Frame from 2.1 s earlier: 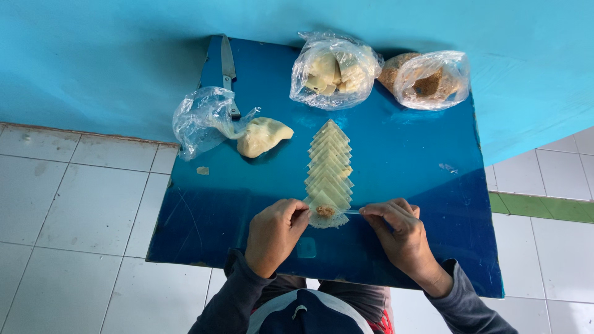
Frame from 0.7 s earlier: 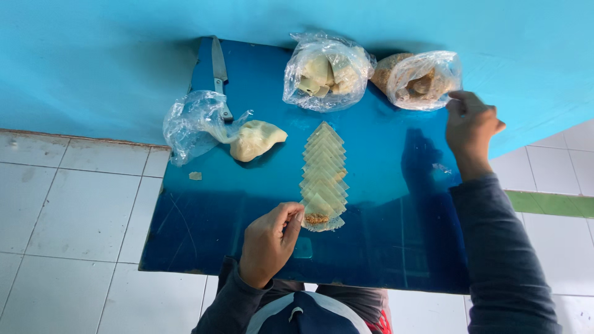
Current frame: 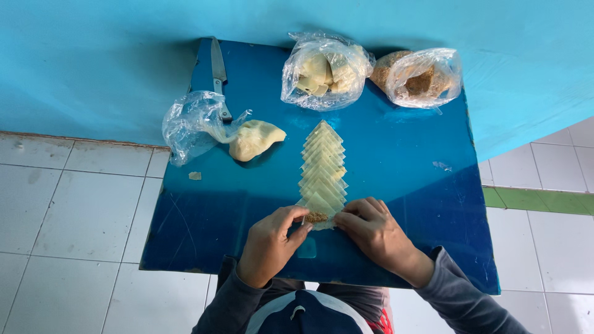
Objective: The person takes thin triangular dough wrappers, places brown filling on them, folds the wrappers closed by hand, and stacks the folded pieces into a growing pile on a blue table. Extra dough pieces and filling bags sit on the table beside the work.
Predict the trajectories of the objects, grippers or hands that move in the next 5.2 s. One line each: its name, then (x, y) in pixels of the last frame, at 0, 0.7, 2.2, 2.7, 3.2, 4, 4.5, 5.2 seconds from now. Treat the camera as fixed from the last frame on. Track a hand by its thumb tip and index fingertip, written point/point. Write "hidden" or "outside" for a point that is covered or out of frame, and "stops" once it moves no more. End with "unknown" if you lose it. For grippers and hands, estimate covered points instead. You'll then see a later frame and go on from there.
thin triangular dough wrapper: (318, 213) (323, 235) (324, 231) (324, 230) (324, 229) (324, 228) (322, 226) (322, 224)
left hand: (310, 225)/(306, 210) (310, 247)/(306, 236) (319, 247)/(319, 232) (319, 254)/(320, 239) (322, 258)/(322, 237) (324, 231)/(316, 224) (318, 242)/(316, 232) (321, 234)/(313, 226)
right hand: (340, 228)/(336, 217) (344, 255)/(341, 242) (330, 250)/(334, 234) (334, 260)/(330, 243) (334, 251)/(328, 236) (332, 236)/(329, 229) (326, 240)/(325, 235) (327, 238)/(329, 234)

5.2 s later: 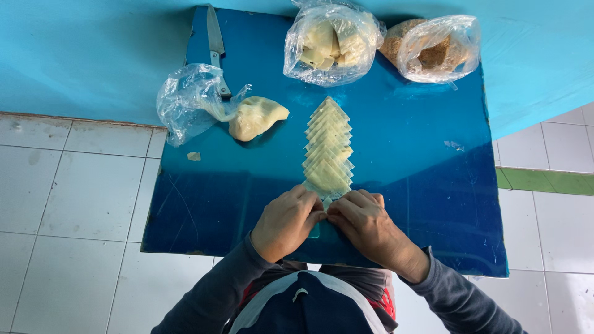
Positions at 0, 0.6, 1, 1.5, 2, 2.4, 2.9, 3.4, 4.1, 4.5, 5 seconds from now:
thin triangular dough wrapper: (326, 207) (326, 204) (326, 205) (327, 203) (328, 224) (329, 210) (325, 204) (374, 245) hidden hidden hidden
left hand: (325, 216)/(316, 208) (325, 212)/(317, 206) (324, 211)/(317, 204) (324, 208)/(317, 201) (324, 230)/(319, 223) (322, 218)/(320, 201) (320, 214)/(318, 199) (312, 203)/(312, 188) (306, 188)/(300, 171) (309, 179)/(301, 168) (299, 177)/(287, 173)
right hand: (331, 220)/(333, 216) (332, 215)/(332, 209) (332, 213)/(336, 207) (332, 213)/(336, 205) (344, 238)/(336, 224) (324, 232)/(334, 193) (334, 221)/(330, 205) (389, 253)/(380, 245) (436, 205)/(434, 209) outside (355, 196)/(353, 182)

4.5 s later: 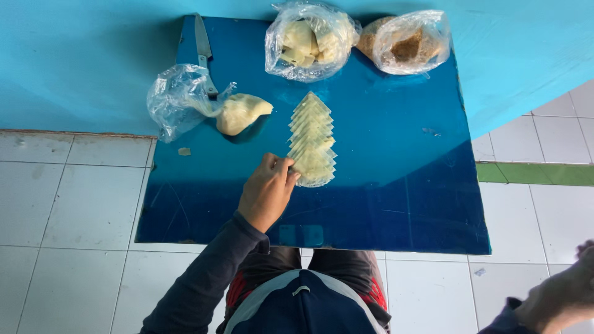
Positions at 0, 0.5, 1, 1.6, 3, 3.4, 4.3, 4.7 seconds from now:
thin triangular dough wrapper: (313, 171) (313, 171) (305, 165) (348, 132) (320, 203) stops
small clear plastic spoon: hidden hidden hidden hidden (418, 59) (416, 62) (342, 197) (341, 208)
left hand: (298, 174)/(290, 163) (288, 172)/(277, 168) (296, 158)/(286, 146) (299, 166)/(297, 155) (308, 212)/(302, 202) stops
right hand: (585, 252)/(588, 240) (340, 185)/(338, 171) (297, 176)/(303, 151) (351, 141)/(351, 136) (418, 56)/(416, 54) (419, 57)/(415, 56) (368, 198)/(361, 194) (364, 214)/(354, 206)

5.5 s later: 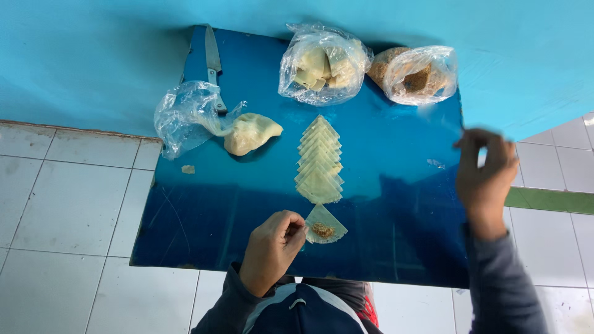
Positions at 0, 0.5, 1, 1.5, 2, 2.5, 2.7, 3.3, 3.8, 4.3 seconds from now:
small clear plastic spoon: (437, 122) (440, 106) stops
left hand: (307, 230)/(302, 225) (308, 230)/(303, 225) (310, 233)/(309, 223) (320, 234)/(318, 222) (317, 237)/(318, 224) (320, 238)/(316, 226) (321, 241)/(316, 226) (318, 244)/(316, 227) (317, 243)/(315, 228) (317, 224)/(308, 221)
right hand: (465, 134)/(463, 139) (392, 144)/(390, 131) (346, 240)/(345, 231) (340, 229)/(337, 222) (327, 236)/(327, 228) (329, 240)/(326, 231) (328, 245)/(322, 233) (333, 246)/(323, 230) (331, 242)/(324, 228) (324, 221)/(323, 216)

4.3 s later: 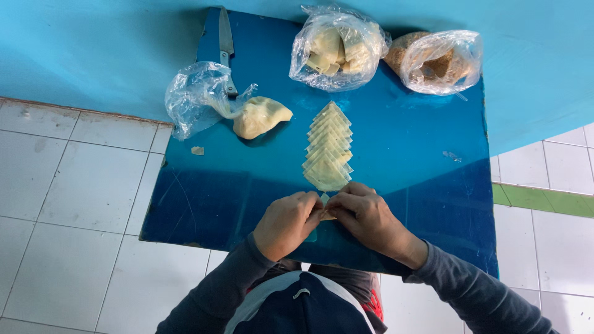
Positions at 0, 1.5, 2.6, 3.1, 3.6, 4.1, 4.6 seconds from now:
left hand: (324, 213)/(315, 209) (323, 213)/(315, 210) (319, 222)/(316, 212) (309, 209)/(308, 190) (306, 205)/(305, 189) (304, 199)/(303, 184) (311, 190)/(301, 175)
right hand: (331, 210)/(330, 206) (327, 220)/(326, 209) (333, 231)/(328, 206) (321, 244)/(327, 203) (319, 234)/(327, 193) (338, 215)/(341, 205) (464, 250)/(463, 250)

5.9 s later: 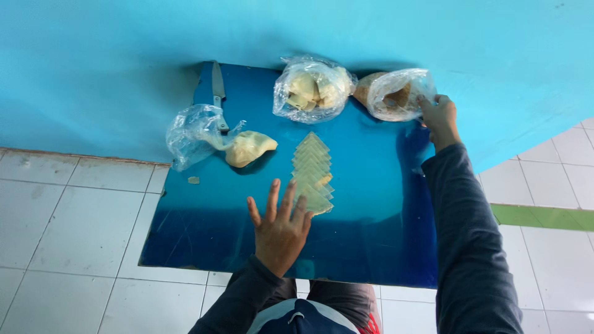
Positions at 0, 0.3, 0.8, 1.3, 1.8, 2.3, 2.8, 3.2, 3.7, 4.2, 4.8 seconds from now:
thin triangular dough wrapper: (314, 201) (314, 201) (314, 201) (314, 201) (314, 201) (308, 199) (351, 183) (328, 232) stops
plastic bag of brown filling: (395, 95) (395, 97) (405, 127) (421, 158) stops
left hand: (310, 213)/(301, 199) (317, 213)/(306, 199) (308, 213)/(300, 201) (307, 213)/(299, 202) (301, 211)/(288, 207) (300, 206)/(293, 204) (305, 218)/(301, 205) (319, 235)/(312, 214) (315, 237)/(310, 225) (313, 233)/(308, 225) (312, 233)/(307, 229)
right hand: (409, 82)/(427, 84) (416, 91)/(422, 91) (424, 141)/(422, 134) (452, 177)/(456, 163) (357, 214)/(355, 200) (308, 210)/(311, 204) (362, 193)/(359, 187) (341, 251)/(341, 230) (424, 187)/(429, 179) (430, 179)/(432, 176) (448, 181)/(443, 176)

